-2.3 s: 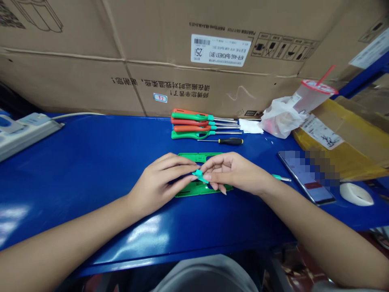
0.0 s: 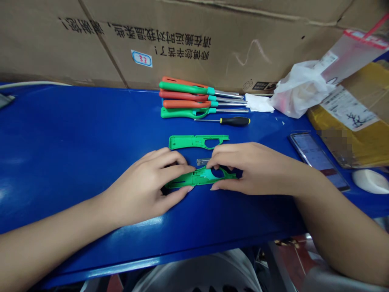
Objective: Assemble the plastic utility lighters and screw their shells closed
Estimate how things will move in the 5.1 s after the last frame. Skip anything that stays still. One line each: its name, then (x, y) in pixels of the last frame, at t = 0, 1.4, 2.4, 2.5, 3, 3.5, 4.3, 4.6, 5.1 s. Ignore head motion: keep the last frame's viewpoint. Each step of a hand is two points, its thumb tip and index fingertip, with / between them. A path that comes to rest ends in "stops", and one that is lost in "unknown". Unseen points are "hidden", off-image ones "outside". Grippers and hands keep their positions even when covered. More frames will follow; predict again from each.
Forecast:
teal plastic trigger: (208, 174) (207, 174) (219, 157) (230, 142) (235, 143) stops
green lighter shell half: (196, 142) (196, 142) (196, 142) (196, 142) (196, 142) (215, 135) (194, 137) stops
clear gas tank: (203, 162) (203, 162) (203, 162) (203, 162) (209, 161) (208, 155) (184, 169) (184, 172) (183, 175)
metal nozzle tube with wired igniter: (245, 157) (245, 157) (245, 157) (245, 157) (245, 157) (261, 157) (272, 158) (262, 158) (265, 159)
left hand: (189, 185)/(197, 174) (189, 184)/(198, 173) (189, 185)/(199, 174) (190, 185)/(199, 173) (198, 166)/(200, 159) (218, 158)/(214, 157) (185, 175)/(191, 170) (187, 178)/(194, 168) (188, 182)/(196, 172)
right hand: (213, 188)/(210, 174) (213, 181)/(213, 172) (226, 162)/(218, 157) (236, 148)/(230, 142) (259, 148)/(256, 148) (254, 153)/(250, 154) (200, 174)/(199, 175) (199, 168)/(201, 174) (199, 172)/(202, 177)

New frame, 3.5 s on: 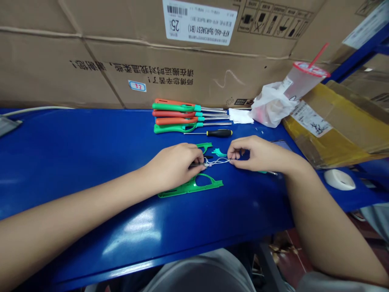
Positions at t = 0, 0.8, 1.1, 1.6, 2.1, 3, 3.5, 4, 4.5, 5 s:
green lighter shell half: (191, 187) (191, 187) (191, 187) (191, 187) (191, 187) (183, 186) (185, 188) (185, 185) (182, 181) (183, 181)
green lighter shell half: (202, 147) (183, 149) stops
clear gas tank: (197, 165) (173, 178) (173, 181) (173, 184) (174, 184) (175, 192) (174, 191) (169, 189) (165, 185) (165, 185)
metal nozzle tube with wired igniter: (240, 164) (242, 164) (235, 165) (234, 166) (234, 166) (235, 166) (236, 166) (222, 169) (214, 177) (214, 177)
left hand: (204, 166)/(201, 167) (173, 182)/(177, 179) (175, 186)/(181, 177) (176, 189)/(182, 180) (177, 190)/(182, 181) (178, 198)/(184, 191) (178, 194)/(182, 190) (173, 192)/(177, 190) (172, 187)/(175, 185) (171, 187)/(176, 185)
right hand: (234, 161)/(231, 162) (186, 182)/(185, 183) (186, 177)/(188, 182) (185, 180)/(189, 184) (186, 178)/(187, 182) (189, 189)/(193, 195) (188, 186)/(195, 190) (216, 171)/(213, 169) (223, 177)/(221, 182) (223, 174)/(225, 181)

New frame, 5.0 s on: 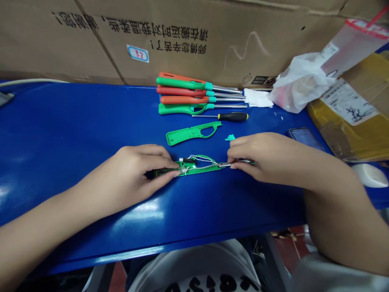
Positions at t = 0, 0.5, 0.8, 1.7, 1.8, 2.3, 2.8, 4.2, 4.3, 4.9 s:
teal plastic trigger: (230, 138) (230, 138) (235, 141) (208, 157) (210, 159) (207, 148) (202, 159) (203, 167) (205, 167) (198, 164)
metal nozzle tube with wired igniter: (227, 165) (228, 165) (236, 164) stops
left hand: (179, 174)/(184, 172) (179, 175)/(183, 169) (184, 168)/(187, 158) (188, 163)/(193, 163) (189, 163)/(192, 161) (190, 173)/(195, 164) (190, 170)/(194, 165) (191, 167)/(193, 165) (191, 166)/(193, 164) (191, 166)/(194, 159)
right hand: (237, 162)/(238, 170) (236, 165)/(236, 169) (235, 145)/(231, 142) (210, 163)/(200, 151) (210, 164)/(197, 157) (201, 147)/(205, 152) (202, 163)/(194, 152) (210, 172)/(195, 169) (211, 171)/(201, 173) (199, 171)/(198, 158)

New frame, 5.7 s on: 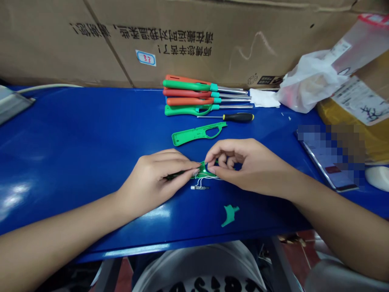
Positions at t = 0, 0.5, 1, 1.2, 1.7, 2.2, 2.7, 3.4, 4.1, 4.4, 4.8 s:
teal plastic trigger: (230, 214) (234, 221) (226, 153) (232, 139) (228, 141) stops
clear gas tank: hidden hidden hidden hidden hidden (188, 174) (189, 174) (190, 171) (172, 154) (173, 155) hidden
metal nozzle tube with wired igniter: (243, 165) (243, 165) (243, 165) (243, 165) hidden hidden hidden hidden (242, 176) (240, 174) (251, 172)
left hand: (197, 174)/(203, 169) (199, 195)/(195, 185) (196, 178)/(199, 173) (196, 177)/(198, 172) (198, 168)/(198, 169) (198, 181)/(205, 162) (197, 179)/(197, 173) (197, 179)/(201, 171) (183, 158)/(181, 154) (181, 159)/(181, 153) (198, 183)/(206, 169)
right hand: (210, 169)/(207, 168) (235, 242)/(225, 218) (224, 161)/(226, 159) (228, 145)/(226, 144) (205, 170)/(203, 168) (215, 163)/(215, 166) (216, 163)/(215, 166) (216, 169)/(214, 163) (221, 158)/(219, 162) (240, 172)/(245, 169) (242, 171)/(246, 177)

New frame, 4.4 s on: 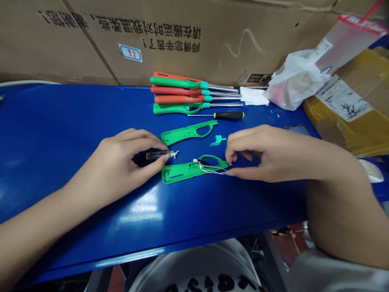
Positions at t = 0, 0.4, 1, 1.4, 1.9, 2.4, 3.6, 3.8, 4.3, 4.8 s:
teal plastic trigger: (218, 140) (218, 140) (218, 140) (218, 140) (218, 140) (218, 140) (206, 160) (200, 165) (203, 158) (204, 139)
clear gas tank: (160, 155) hidden hidden hidden hidden (173, 152) stops
metal nozzle tube with wired igniter: (230, 172) (241, 169) (223, 168) (220, 165) (209, 168) (229, 177) (239, 179) stops
left hand: (169, 159)/(170, 153) (188, 183)/(196, 168) (186, 173)/(192, 167) (182, 168)/(187, 165) (183, 168)/(186, 167) (179, 180)/(189, 176) (184, 174)/(188, 168) (184, 173)/(187, 169) stops
right hand: (230, 170)/(235, 167) (232, 169)/(237, 175) (219, 171)/(212, 173) (215, 167)/(211, 168) (210, 170)/(208, 172) (218, 185)/(201, 178) (210, 164)/(208, 157) (208, 170)/(199, 165) (209, 161)/(201, 162) (200, 158)/(206, 144)

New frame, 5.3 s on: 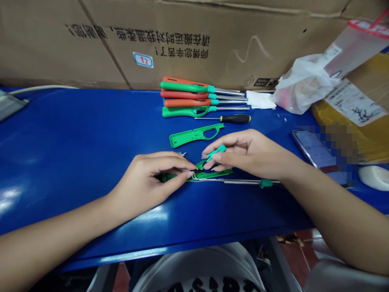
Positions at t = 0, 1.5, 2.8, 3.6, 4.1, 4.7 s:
teal plastic trigger: (216, 152) (205, 172) (204, 168) (205, 164) stops
green lighter shell half: (200, 171) (197, 173) (192, 174) (198, 169) stops
metal nozzle tube with wired igniter: (249, 182) (249, 182) hidden hidden (221, 170) (221, 171)
left hand: (192, 174)/(196, 172) (191, 170)/(194, 170) (193, 180)/(203, 166) (178, 182)/(203, 161) (175, 181)/(199, 162) (180, 182)/(199, 166)
right hand: (209, 165)/(205, 159) (206, 174)/(202, 171) (207, 172)/(201, 171) (205, 167)/(203, 162) (217, 164)/(215, 169) (218, 165)/(223, 171)

